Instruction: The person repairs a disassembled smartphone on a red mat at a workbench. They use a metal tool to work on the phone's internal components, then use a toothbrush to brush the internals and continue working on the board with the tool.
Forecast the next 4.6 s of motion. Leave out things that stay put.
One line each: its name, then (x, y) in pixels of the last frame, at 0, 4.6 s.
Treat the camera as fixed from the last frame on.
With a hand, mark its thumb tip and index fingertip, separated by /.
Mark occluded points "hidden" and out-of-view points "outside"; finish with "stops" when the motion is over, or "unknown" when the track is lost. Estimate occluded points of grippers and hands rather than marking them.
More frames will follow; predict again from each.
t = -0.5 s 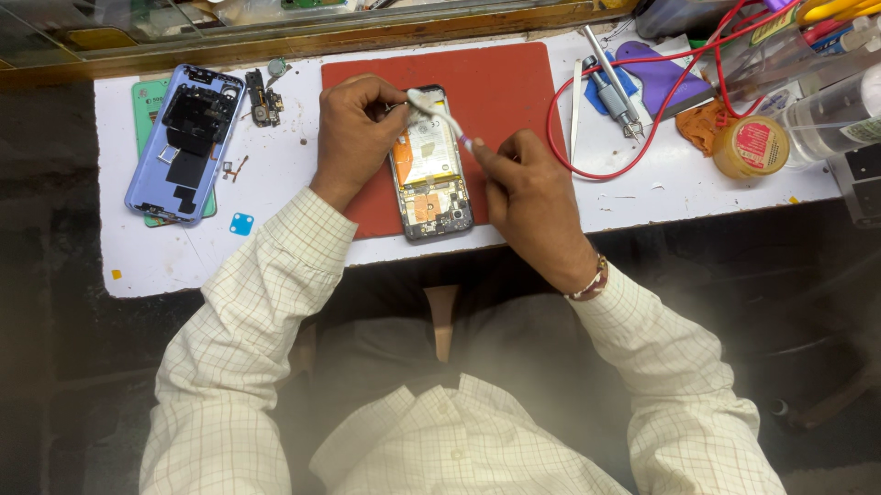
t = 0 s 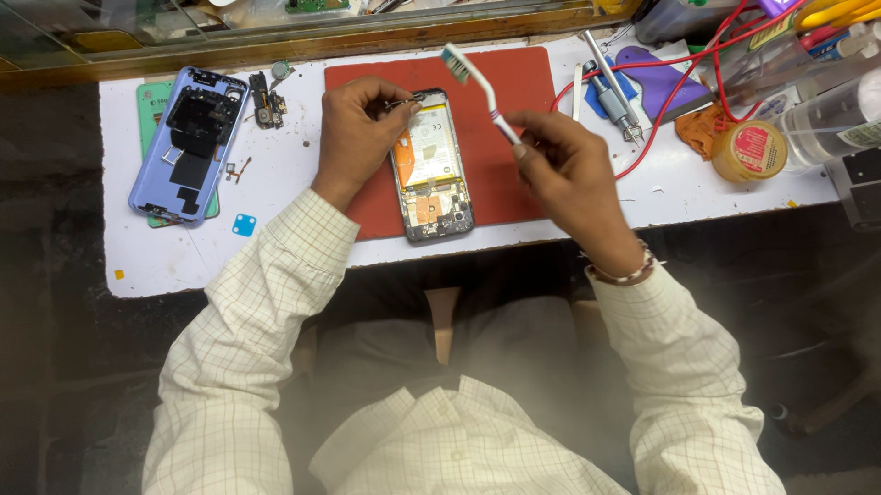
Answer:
white and purple toothbrush: (496, 115) (869, 222)
small black circuit board: (405, 102) (414, 86)
left hand: (415, 107)/(409, 105) (401, 83)/(416, 67)
right hand: (515, 147)/(508, 116) outside

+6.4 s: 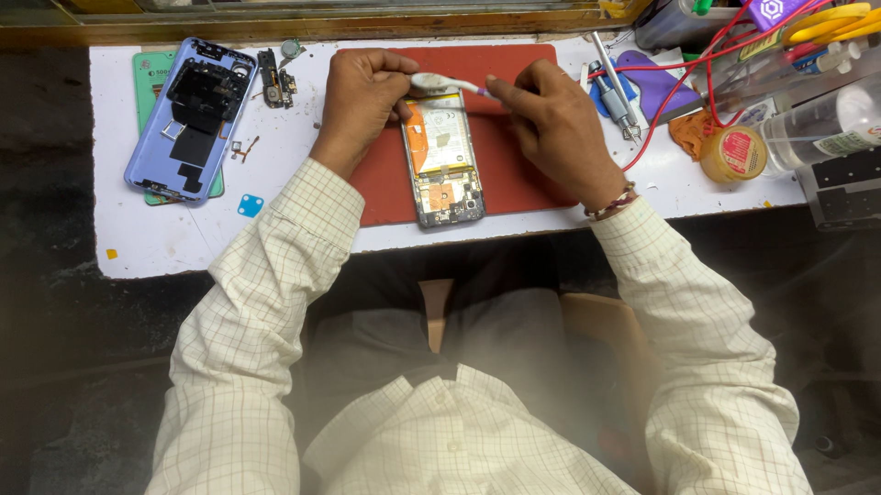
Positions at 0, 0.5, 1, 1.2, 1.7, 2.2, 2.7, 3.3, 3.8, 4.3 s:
white and purple toothbrush: (480, 91) (488, 91) (495, 90) (486, 94) (501, 97) (502, 98) (531, 98) (502, 112) (517, 88) (477, 68)
small black circuit board: (417, 91) (417, 89) (420, 85) (418, 86) (426, 85) (425, 84) (434, 88) (439, 95) (440, 96) (443, 115)
left hand: (412, 75)/(423, 65) (412, 74)/(423, 63) (409, 77)/(426, 65) (412, 75)/(426, 64) (419, 77)/(423, 65) (417, 76)/(420, 66) (426, 82)/(424, 75) (431, 88)/(431, 80) (436, 93)/(434, 82) (443, 114)/(441, 104)
right hand: (513, 111)/(489, 83) (518, 107)/(495, 81) (526, 107)/(499, 80) (515, 111)/(491, 83) (528, 118)/(505, 90) (530, 117)/(507, 92) (548, 119)/(542, 93) (530, 131)/(512, 106) (526, 102)/(516, 94) (463, 102)/(465, 99)

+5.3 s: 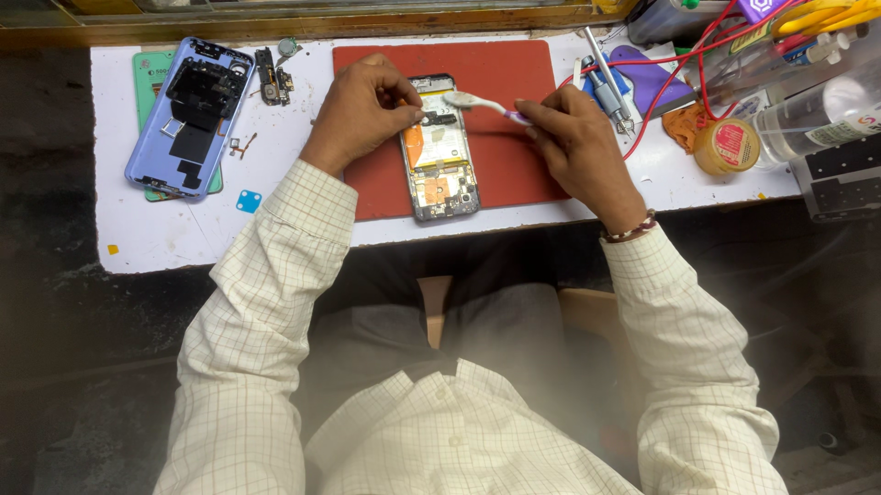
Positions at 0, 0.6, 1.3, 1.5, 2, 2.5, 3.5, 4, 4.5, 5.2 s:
white and purple toothbrush: (509, 114) (497, 108) (499, 132) (498, 134) (501, 138) (497, 140) (493, 138) (498, 137) (492, 137) (471, 149)
left hand: (426, 113)/(419, 104) (431, 123)/(421, 109) (430, 111)/(423, 110) (422, 114)/(420, 114) (417, 116)/(417, 121) (419, 115)/(416, 124) (422, 112)/(421, 121) (419, 109)/(423, 118) (411, 98)/(424, 98) (409, 104)/(434, 107)
right hand: (531, 130)/(521, 103) (516, 126)/(509, 103) (527, 154)/(509, 128) (524, 154)/(507, 128) (516, 164)/(510, 136) (512, 171)/(505, 139) (506, 166)/(502, 139) (510, 163)/(507, 134) (510, 167)/(504, 135) (501, 177)/(483, 146)

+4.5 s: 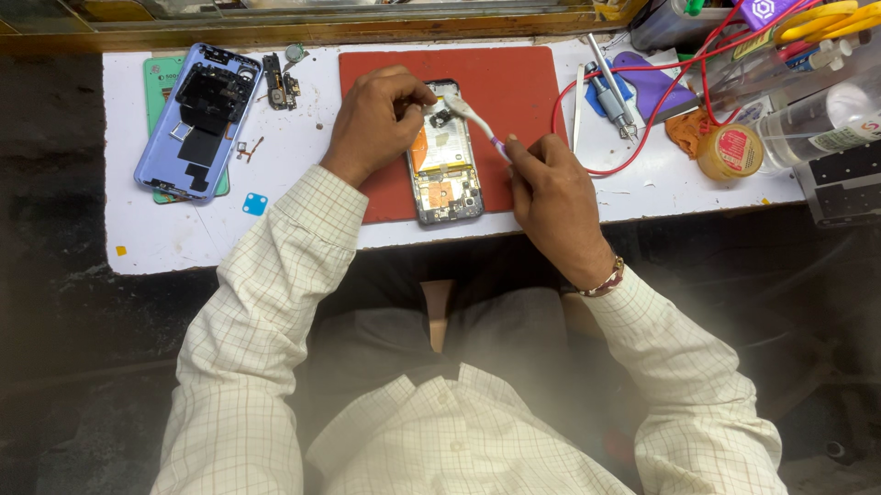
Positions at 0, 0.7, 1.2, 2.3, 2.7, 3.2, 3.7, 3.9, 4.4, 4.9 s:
white and purple toothbrush: (496, 142) (475, 153) (522, 137) (520, 139) (507, 137) (493, 141) stops
left hand: (415, 102)/(428, 103) (413, 108)/(438, 112) (418, 107)/(436, 106) (445, 129)/(436, 121) (439, 112)/(430, 113) stops
right hand: (513, 171)/(508, 139) (504, 181)/(487, 150) (535, 166)/(533, 135) (530, 163)/(527, 137) (519, 161)/(515, 136) (506, 169)/(502, 139) stops

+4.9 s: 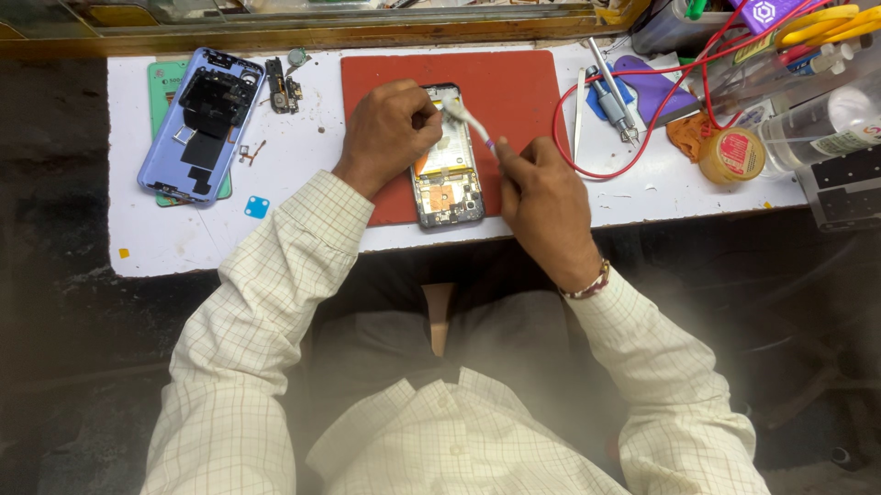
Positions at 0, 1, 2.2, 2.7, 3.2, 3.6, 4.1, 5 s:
white and purple toothbrush: (490, 143) (494, 137) (498, 136) (488, 142) (479, 135) (479, 134) (487, 126) (476, 132)
right hand: (505, 174)/(498, 143) (511, 165)/(501, 136) (513, 161)/(505, 134) (507, 168)/(496, 145) (495, 168)/(484, 133) (498, 169)/(485, 133) (504, 159)/(496, 126) (492, 166)/(482, 131)

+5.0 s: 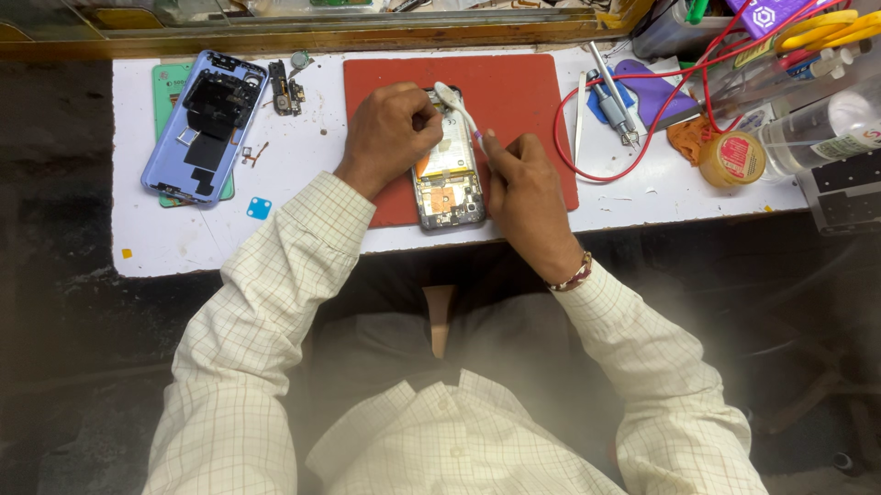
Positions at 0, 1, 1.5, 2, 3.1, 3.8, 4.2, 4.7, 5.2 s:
white and purple toothbrush: (478, 135) (488, 131) (485, 139) (492, 134) (487, 145) (484, 145) (487, 145) (503, 135) (494, 140)
right hand: (493, 169)/(483, 134) (506, 168)/(496, 132) (502, 173)/(490, 136) (511, 169)/(499, 134) (510, 176)/(497, 144) (512, 177)/(497, 142) (511, 176)/(496, 144) (527, 168)/(510, 133) (517, 173)/(500, 138)

